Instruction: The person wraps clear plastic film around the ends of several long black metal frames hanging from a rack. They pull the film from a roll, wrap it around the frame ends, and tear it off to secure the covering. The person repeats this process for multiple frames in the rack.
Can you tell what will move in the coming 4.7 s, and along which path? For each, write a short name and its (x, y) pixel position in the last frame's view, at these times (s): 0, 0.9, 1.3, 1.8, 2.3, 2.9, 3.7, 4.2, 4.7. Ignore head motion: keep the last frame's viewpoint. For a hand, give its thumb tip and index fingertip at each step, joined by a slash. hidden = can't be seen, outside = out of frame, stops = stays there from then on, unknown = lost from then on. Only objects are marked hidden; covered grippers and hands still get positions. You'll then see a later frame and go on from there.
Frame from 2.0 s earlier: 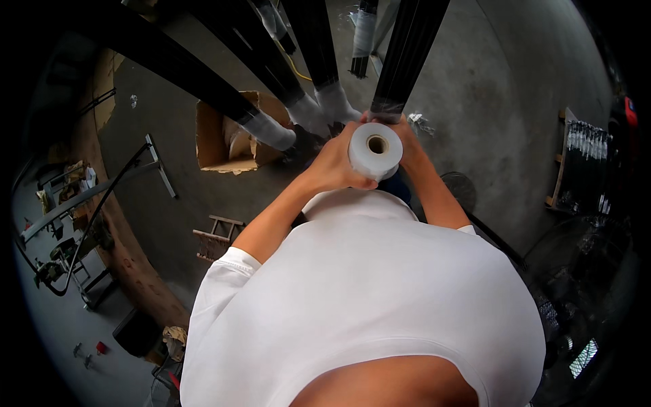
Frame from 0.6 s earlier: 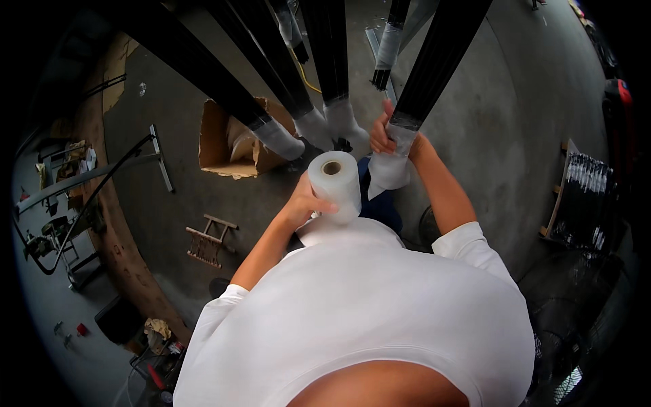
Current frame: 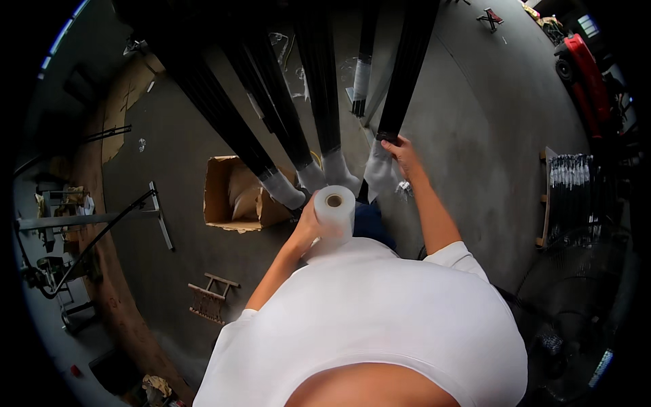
roll of clear plastic film: (334, 211) (294, 196) (302, 207) (271, 201) (273, 193) (319, 164) (290, 146) (244, 178) (233, 162)
thick bundle of black metal frames: (214, 107) (214, 107) (214, 107) (214, 107) (214, 107) (214, 107) (215, 119) (236, 110) (230, 19)
thin bundle of black metal frames: (405, 81) (345, 95) stops
left hand: (340, 232)/(336, 196) (310, 224)/(315, 180) (298, 225)/(297, 182) (264, 216)/(267, 181) (268, 216)/(265, 175) (238, 157)/(221, 140) (240, 136)/(242, 130) (240, 159)/(252, 140) (262, 158)/(246, 148)

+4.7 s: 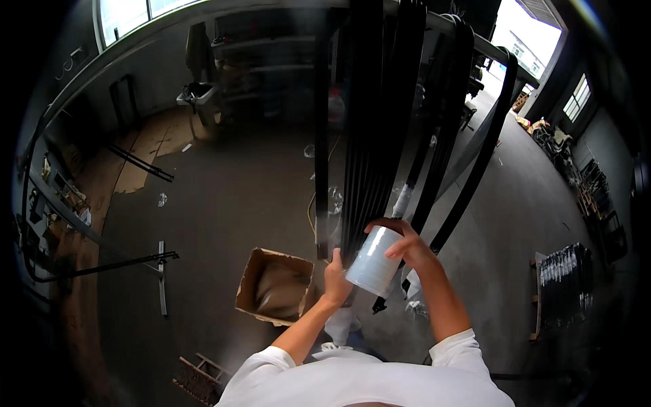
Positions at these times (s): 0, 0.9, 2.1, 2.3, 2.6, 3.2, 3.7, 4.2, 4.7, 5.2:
roll of clear plastic film: (375, 260) (402, 50) (374, 318) (371, 328) (373, 336) (332, 336) (359, 321) (372, 296) hidden hidden
thick bundle of black metal frames: (371, 142) (368, 147) (358, 243) stops
left hand: (358, 263)/(344, 252) (361, 268)/(349, 251) (345, 293)/(351, 277) (354, 320)/(369, 305) (359, 325)/(364, 320) (316, 300)/(316, 304) (334, 296)/(338, 294) (320, 271)/(324, 275) (347, 286)/(343, 287) (338, 297)/(339, 282)
right hand: (395, 258)/(370, 231) (420, 26)/(399, 19) (397, 312)/(370, 293) (382, 311)/(360, 311) (364, 316)/(358, 323) (353, 347)/(353, 313) (353, 332)/(361, 308) (358, 301)/(385, 290) (358, 279)/(361, 267) (342, 282)/(342, 264)

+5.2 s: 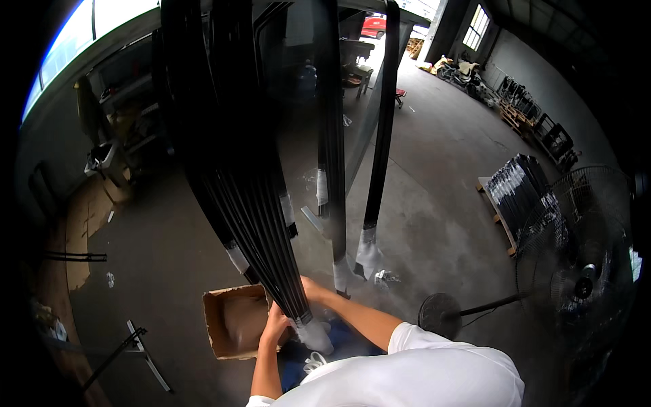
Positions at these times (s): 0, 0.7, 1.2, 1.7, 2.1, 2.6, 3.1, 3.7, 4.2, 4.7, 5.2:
roll of clear plastic film: hidden hidden hidden (306, 297) (287, 351) (330, 355) (337, 352) (308, 341) (288, 332) (286, 353) (331, 366)
thick bundle of black metal frames: (244, 188) (244, 188) (244, 188) (244, 188) (244, 188) (244, 188) (244, 188) (274, 282) (293, 290) (293, 292) (294, 311)
left hand: (295, 312)/(289, 297) (305, 311)/(306, 306) (317, 306)/(311, 309) (290, 304)/(307, 294) (273, 364)/(293, 339) (333, 373)/(324, 347) (316, 333)/(299, 323) (310, 327)/(304, 317) (305, 344)/(287, 324) (296, 367)/(288, 345) (332, 384)/(324, 358)
right hand: (292, 295)/(283, 278) (302, 337)/(295, 331) (319, 326)/(315, 325) (315, 331)/(312, 329) (316, 324)/(313, 322) (339, 313)/(339, 313) (334, 356)/(344, 331) (295, 326)/(283, 312) (299, 313)/(285, 317) (307, 335)/(304, 321) (335, 384)/(332, 355)

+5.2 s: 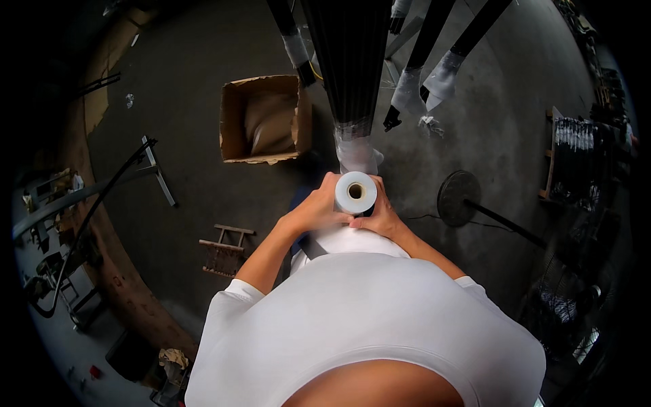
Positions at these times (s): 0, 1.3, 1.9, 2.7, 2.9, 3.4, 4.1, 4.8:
roll of clear plastic film: (355, 193) (305, 158) (322, 167) (355, 232) (361, 228) (406, 204) (314, 202) (338, 230)
thick bundle of black metal frames: (349, 71) (349, 71) (346, 121) (311, 31) (311, 31) (338, 117) (332, 104) (355, 44)
left hand: (347, 219)/(349, 180) (328, 182)/(302, 157) (344, 180)/(341, 163) (364, 250)/(351, 219) (361, 251)/(354, 222) (367, 182)/(361, 165) (328, 214)/(291, 194) (350, 254)/(329, 227)
right hand: (350, 219)/(362, 179) (337, 165)/(313, 155) (359, 195)/(350, 164) (371, 244)/(375, 209) (360, 255)/(370, 213) (395, 217)/(406, 190) (330, 175)/(312, 173) (362, 240)/(359, 221)

